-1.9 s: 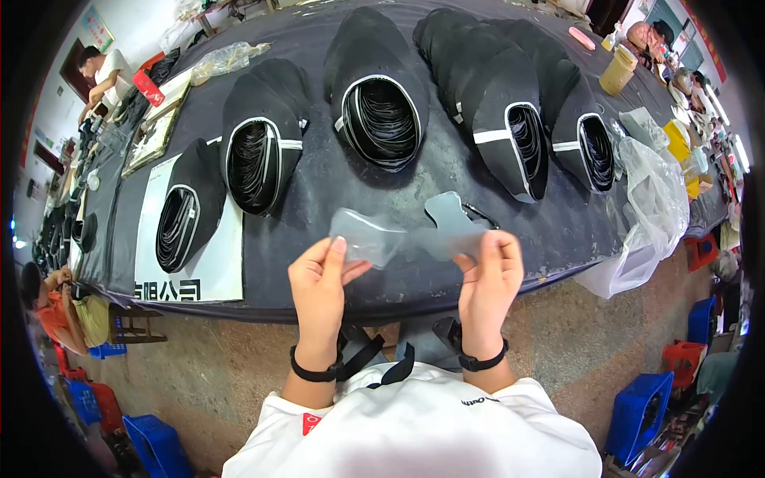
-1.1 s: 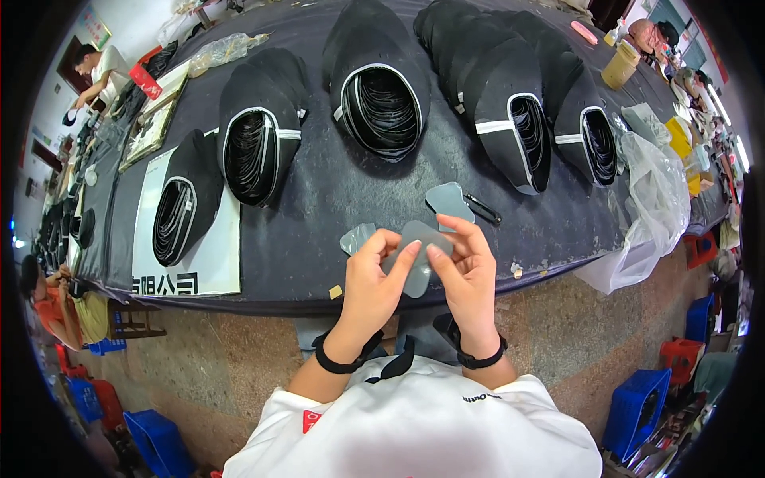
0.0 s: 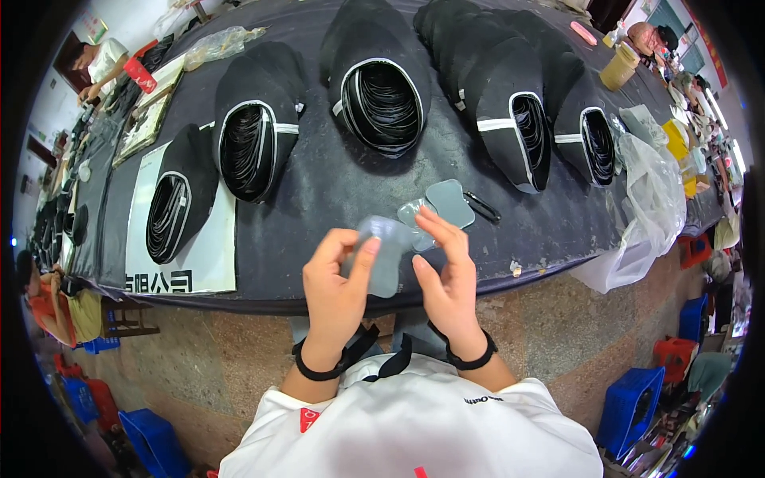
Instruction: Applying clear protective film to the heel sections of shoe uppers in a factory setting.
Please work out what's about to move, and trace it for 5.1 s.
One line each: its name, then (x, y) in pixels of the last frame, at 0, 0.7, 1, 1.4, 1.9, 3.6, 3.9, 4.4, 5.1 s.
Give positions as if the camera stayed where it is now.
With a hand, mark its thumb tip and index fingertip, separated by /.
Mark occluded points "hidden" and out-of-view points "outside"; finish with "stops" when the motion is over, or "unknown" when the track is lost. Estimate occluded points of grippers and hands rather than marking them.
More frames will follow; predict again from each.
gray translucent heel film: (385, 251) (398, 259) (386, 269) (387, 262) (383, 260) (391, 263) (403, 251) (361, 289) (363, 300)
black shoe upper with white trim: (261, 112) (270, 165) (326, 236) (333, 230) (333, 228) (293, 265) (299, 267) (333, 259) (340, 260)
left hand: (370, 240)/(363, 242) (279, 211)/(275, 205) (337, 231)/(348, 228) (333, 244)/(355, 245) (366, 265)/(357, 238) (376, 271)/(369, 254) (382, 268)/(384, 274) (356, 300)/(354, 258) (351, 304)/(345, 266)
right hand: (418, 263)/(419, 221) (409, 257)/(405, 245) (402, 262)/(401, 254) (399, 253)/(403, 252) (399, 251)/(402, 245) (421, 259)/(417, 218) (434, 247)/(428, 211) (388, 293)/(388, 254) (390, 256)/(397, 262)

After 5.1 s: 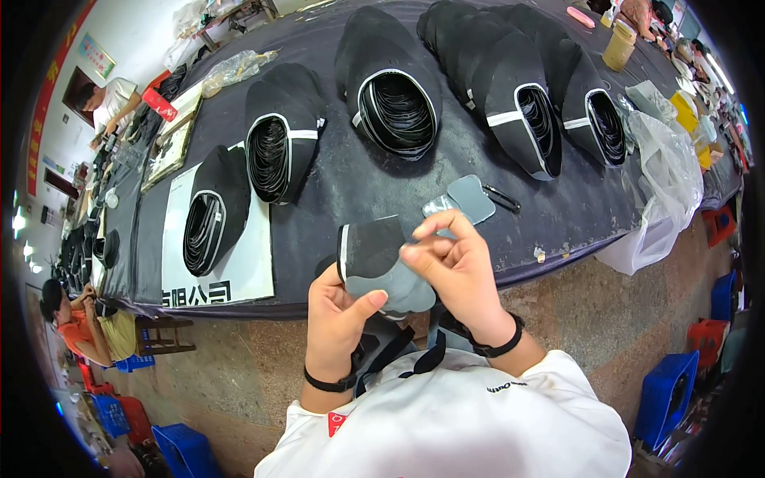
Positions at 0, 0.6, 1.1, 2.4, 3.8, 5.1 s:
gray translucent heel film: (394, 288) (386, 269) (411, 276) hidden hidden hidden
glossy translucent heel film: (438, 207) (438, 207) (438, 207) (438, 207) (443, 218) (434, 270)
black shoe upper with white trim: (371, 249) (364, 244) (410, 248) (419, 121) (390, 89) (390, 89)
left hand: (383, 293)/(376, 258) (369, 276)/(366, 239) (368, 245)/(402, 250) (416, 196)/(441, 171) (435, 279)/(428, 251) (434, 271)/(431, 255)
right hand: (415, 245)/(423, 251) (425, 242)/(418, 245) (437, 221)/(409, 238) unknown

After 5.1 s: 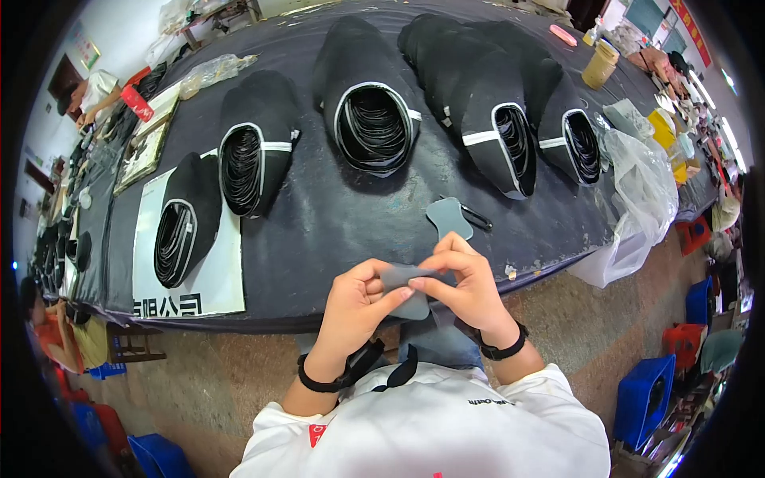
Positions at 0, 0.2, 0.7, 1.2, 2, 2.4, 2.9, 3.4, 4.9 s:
glossy translucent heel film: (406, 289) (414, 284) (412, 277) (412, 262) (397, 258) (379, 263) (372, 270) (371, 249) (327, 265)
black shoe upper with white trim: (257, 140) (257, 140) (257, 176) (348, 232) (334, 236) (338, 233) (352, 240) (375, 293) (352, 295)
left hand: (406, 290)/(403, 274) (375, 301)/(377, 280) (283, 221)/(280, 221) (352, 251)/(373, 248) (369, 275)/(371, 246) (364, 274)/(355, 253) (352, 271)/(355, 259) (371, 280)/(375, 262) (297, 275)/(307, 251)
right hand: (420, 283)/(416, 260) (440, 284)/(436, 277) (419, 277)/(424, 275) (397, 264)/(397, 258) (397, 259)/(408, 253) (388, 254)/(407, 220) (407, 260)/(393, 226) (401, 242)/(410, 211) (637, 251)/(639, 248)

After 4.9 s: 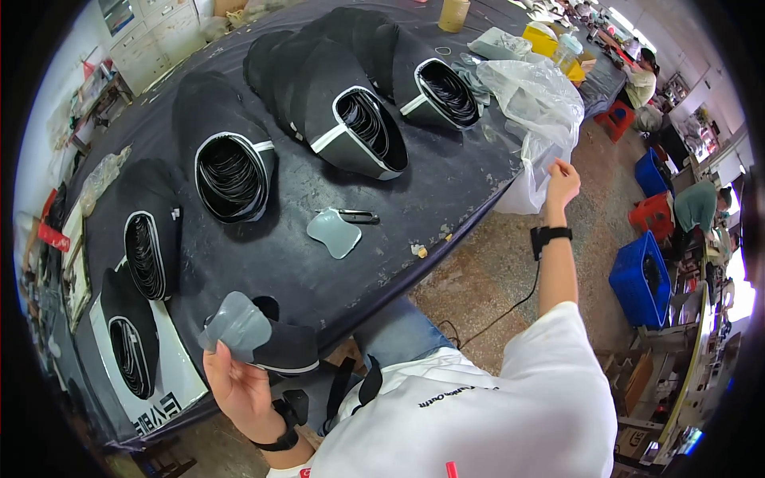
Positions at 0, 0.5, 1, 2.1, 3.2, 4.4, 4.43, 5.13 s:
glossy translucent heel film: (237, 326) (296, 316) (313, 331) (301, 310) (316, 331) (234, 336) (225, 313) hidden
black shoe upper with white trim: (277, 341) (291, 346) (296, 346) (296, 342) (296, 341) (183, 287) (171, 256) (231, 155)
left hand: (213, 348)/(213, 322) (275, 335)/(277, 303) (305, 347)/(294, 311) (301, 323)/(296, 299) (269, 312)/(294, 302) (257, 330)/(202, 280) (246, 305)/(194, 255) (261, 226)/(255, 171)
right hand: (556, 165)/(556, 160) (495, 162)/(494, 153) (316, 303)/(315, 296) (305, 298)/(298, 297) (318, 259)/(325, 301) (313, 295)/(290, 312) (315, 298)/(292, 311) (348, 266)/(341, 238)

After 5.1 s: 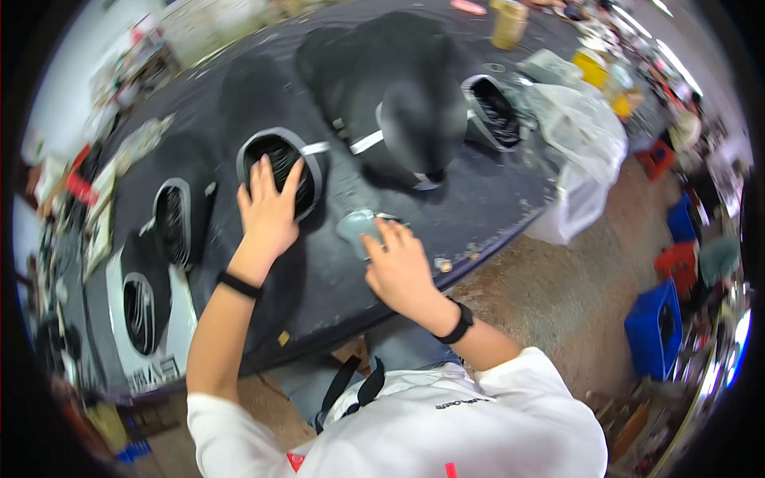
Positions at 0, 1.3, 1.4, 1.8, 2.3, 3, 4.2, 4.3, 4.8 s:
stack of gray heel films: (359, 229) (334, 299) (324, 309) (321, 290) (327, 309) (355, 271) (372, 234) stops
left hand: (292, 216)/(295, 162) (331, 330)/(337, 334) (328, 322)/(338, 322) (326, 317)/(330, 310) (329, 312)/(331, 309) (292, 313)/(298, 314) (322, 318)/(324, 307) (318, 319)/(317, 307) (209, 279)/(185, 262)
right hand: (371, 269)/(369, 240) (362, 323)/(350, 307) (357, 326)/(343, 308) (345, 321)/(329, 295) (343, 320)/(330, 296) (374, 249)/(364, 253) (571, 194)/(574, 192) (577, 194)/(581, 193) (566, 211)/(565, 210)

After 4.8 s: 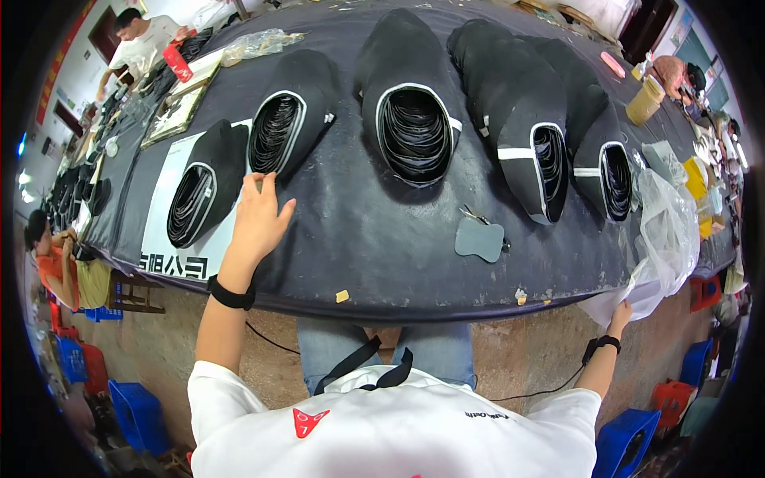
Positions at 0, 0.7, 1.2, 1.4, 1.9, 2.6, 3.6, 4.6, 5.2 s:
black shoe upper with white trim: (290, 114) (289, 157) (314, 200) (314, 200) (314, 200) (314, 200) (314, 200) (318, 200) (379, 220)
stack of gray heel films: (479, 240) (479, 240) (430, 267) (435, 264) (423, 281) (473, 244) (479, 249) (479, 249) hidden
gray translucent heel film: hidden hidden hidden hidden hidden (406, 272) (449, 293) (431, 249) (442, 269)
glossy translucent heel film: hidden hidden hidden hidden hidden hidden (419, 301) (464, 235) hidden
left hand: (289, 203)/(271, 175) (288, 211)/(288, 199) (435, 303)/(437, 294) (422, 290)/(428, 286) (420, 294)/(424, 295) (391, 276)/(396, 279) (400, 304)/(401, 301) (345, 241)/(336, 257) (375, 232)/(401, 235)
right hand: (620, 298)/(618, 297) (509, 283)/(505, 254) (449, 305)/(449, 277) (438, 310)/(438, 279) (436, 312)/(434, 288) (499, 236)/(506, 220) (465, 284)/(464, 282) (443, 282)/(436, 266) (430, 279)/(476, 240)

